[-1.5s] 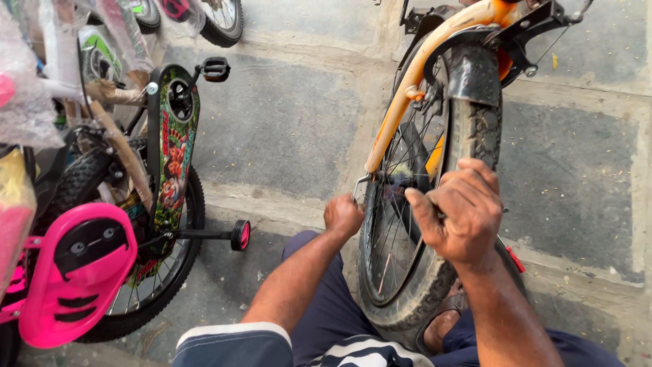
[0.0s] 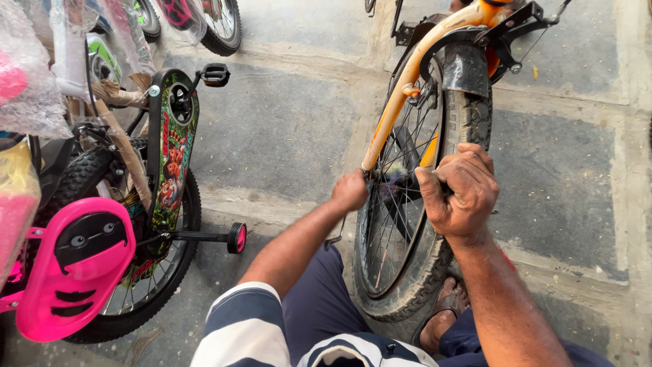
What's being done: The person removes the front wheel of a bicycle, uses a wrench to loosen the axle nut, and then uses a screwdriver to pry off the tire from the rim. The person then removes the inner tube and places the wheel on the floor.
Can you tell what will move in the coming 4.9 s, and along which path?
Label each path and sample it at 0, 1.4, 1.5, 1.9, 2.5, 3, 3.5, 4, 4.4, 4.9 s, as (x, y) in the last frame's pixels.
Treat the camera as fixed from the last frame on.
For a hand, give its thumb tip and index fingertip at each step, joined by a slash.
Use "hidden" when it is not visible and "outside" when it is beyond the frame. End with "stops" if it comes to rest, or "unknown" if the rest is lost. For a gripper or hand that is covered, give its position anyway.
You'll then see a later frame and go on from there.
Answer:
orange bicycle with its front wheel: (426, 173) (428, 169) (427, 176) (426, 206) (451, 168) (473, 150) stops
silver offset ring wrench: (344, 209) (352, 192) (352, 191) (398, 161) (523, 238) (424, 206) (427, 204) (433, 203) (427, 209) (421, 202)
left hand: (359, 180)/(357, 175) (360, 191)/(350, 199) (358, 189)/(351, 199) (392, 192)/(398, 205) (490, 239)/(445, 181) (460, 200)/(447, 142) (461, 202)/(449, 144) (464, 201)/(454, 144) (463, 201)/(450, 145) (475, 198)/(447, 144)
right hand: (418, 168)/(436, 185) (419, 155)/(438, 174) (420, 154)/(442, 177) (416, 172)/(421, 169) (620, 202)/(586, 195) (424, 179)/(421, 184) (423, 179)/(422, 178) (421, 183)/(420, 182) (418, 184)/(419, 177) (415, 207)/(420, 209)

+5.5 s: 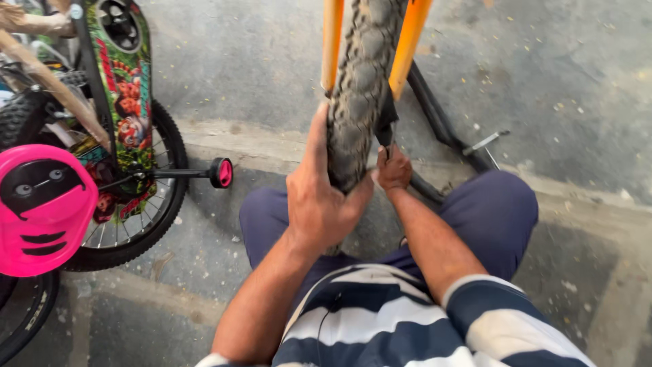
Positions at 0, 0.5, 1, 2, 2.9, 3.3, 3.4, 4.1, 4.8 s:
orange bicycle with its front wheel: (362, 97) (364, 58) (360, 84) (361, 89) (366, 76) (359, 91) (355, 92) (357, 86) (366, 76)
silver offset ring wrench: (391, 148) (396, 140) (403, 126) (413, 78) (417, 118) (418, 133) (400, 155) (441, 80) (411, 127)
left hand: (372, 171)/(317, 102) (373, 146)/(318, 88) (371, 157)/(316, 98) (373, 155)/(319, 98) (377, 155)/(321, 98) (375, 159)/(316, 105) (375, 160)/(314, 106) (375, 157)/(318, 100) (376, 149)/(320, 93)
right hand: (380, 147)/(386, 150) (394, 65)/(400, 56) (402, 151)/(425, 152) (432, 45)/(438, 35) (416, 60)/(425, 38) (418, 135)/(433, 118) (395, 188)/(412, 195) (436, 82)/(474, 67) (426, 61)/(441, 54)

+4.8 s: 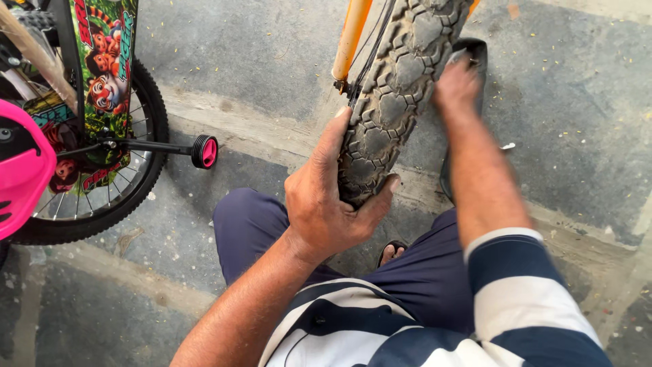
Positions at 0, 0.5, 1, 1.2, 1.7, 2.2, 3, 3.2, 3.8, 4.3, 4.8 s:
orange bicycle with its front wheel: (395, 94) (383, 96) (399, 95) (397, 103) (416, 121) (416, 118) (397, 110) (405, 107) (398, 116) (405, 110) (421, 119)
silver offset ring wrench: (419, 134) (396, 159) (437, 94) (412, 147) (412, 138) (410, 126) (406, 122) (407, 126) (404, 123) (402, 135) (411, 126)
left hand: (391, 177)/(339, 109) (389, 175)/(332, 108) (400, 174)/(349, 106) (402, 174)/(351, 110) (407, 180)/(362, 121) (399, 177)/(360, 119) (400, 180)/(350, 118) (398, 184)/(349, 123) (396, 187)/(346, 123) (396, 181)/(350, 118) (402, 178)/(354, 120)
right hand: (443, 62)/(459, 56) (386, 187)/(391, 186) (485, 57)/(491, 40) (405, 194)/(409, 167) (416, 119)/(403, 121) (393, 120)/(398, 111) (396, 103)/(395, 97) (396, 99)/(394, 95) (392, 107)/(394, 102) (395, 104)/(393, 98) (391, 112)/(394, 100)

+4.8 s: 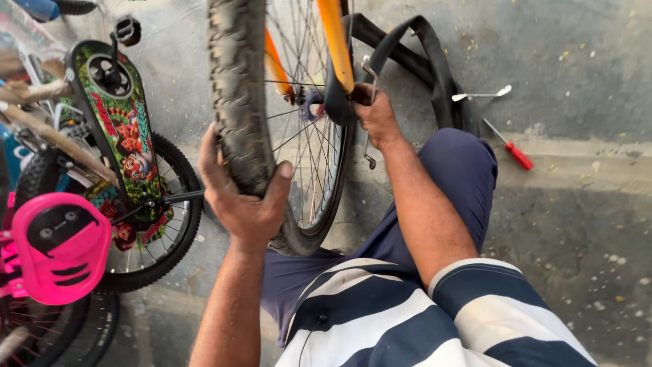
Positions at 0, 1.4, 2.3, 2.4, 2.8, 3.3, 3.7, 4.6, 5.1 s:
orange bicycle with its front wheel: (280, 107) (287, 97) (277, 104) (275, 102) (270, 105) (263, 107) (265, 109) (269, 109) (274, 95)
silver offset ring wrench: (371, 110) (368, 109) (369, 106) (366, 109) (359, 108) (341, 133) (349, 89) (385, 132) (386, 137)
left hand: (287, 162)/(212, 127) (284, 161)/(215, 128) (285, 162)/(213, 127) (285, 161)/(214, 127) (282, 161)/(211, 127) (280, 157)/(207, 124) (278, 159)/(205, 124) (270, 158)/(197, 118) (262, 168)/(190, 130)
right hand: (347, 104)/(346, 92) (350, 104)/(342, 94) (354, 96)/(350, 89) (354, 98)/(349, 95) (349, 113)/(346, 108) (347, 109)/(342, 115) (354, 59)/(337, 73) (375, 118)/(380, 119) (377, 137)/(375, 133)

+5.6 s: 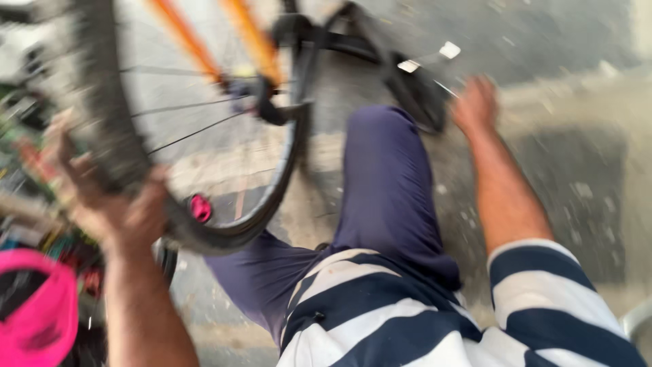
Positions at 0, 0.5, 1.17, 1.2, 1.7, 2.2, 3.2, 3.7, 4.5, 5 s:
orange bicycle with its front wheel: (183, 102) (168, 114) (163, 121) (163, 122) (163, 120) (163, 123) (155, 122) (148, 141) (185, 97) (244, 105)
red-handled screwdriver: (455, 96) (432, 72) (284, 91) (285, 90) (287, 91) (282, 93) (285, 82) (390, 79) (458, 137) (458, 137)
left hand: (163, 172)/(58, 135) (156, 151)/(54, 114) (152, 153)/(54, 117) (152, 153)/(53, 117) (154, 157)/(57, 119) (153, 159)/(55, 123) (149, 162)/(47, 127) (161, 155)/(50, 124) (145, 194)/(40, 186) (170, 161)/(80, 130)
right hand: (451, 89)/(468, 70) (435, 84)/(442, 71) (305, 88)/(308, 77) (305, 87)/(308, 76) (307, 93)/(310, 78) (302, 92)/(306, 78) (307, 83)/(317, 71) (398, 84)/(406, 76) (375, 156)/(376, 142) (362, 175)/(360, 166)

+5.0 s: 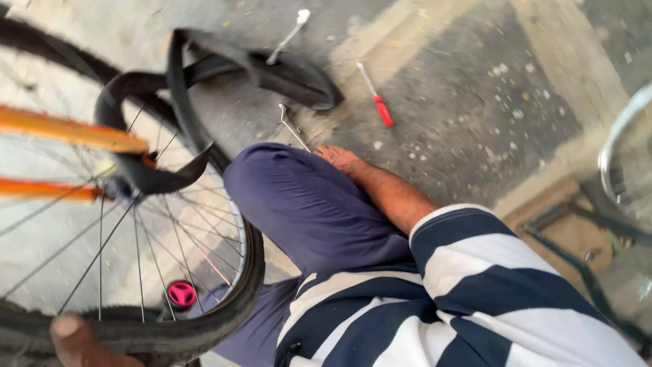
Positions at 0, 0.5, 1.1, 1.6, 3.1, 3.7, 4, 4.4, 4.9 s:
orange bicycle with its front wheel: (102, 194) (114, 190) (76, 231) outside outside outside outside outside outside
silver offset ring wrench: (294, 131) (343, 128) (105, 235) (10, 293) (122, 123) (119, 153) (48, 218) outside (123, 118)
left hand: (33, 299)/outside (18, 269)/outside (16, 306)/outside outside (116, 129)/(138, 126) (128, 154)/(164, 159) (97, 228)/(79, 205) outside (79, 115)/(122, 109)
right hand: (319, 167)/(315, 160) (363, 139)/(367, 130) (183, 243)/(189, 230) outside outside outside outside outside outside

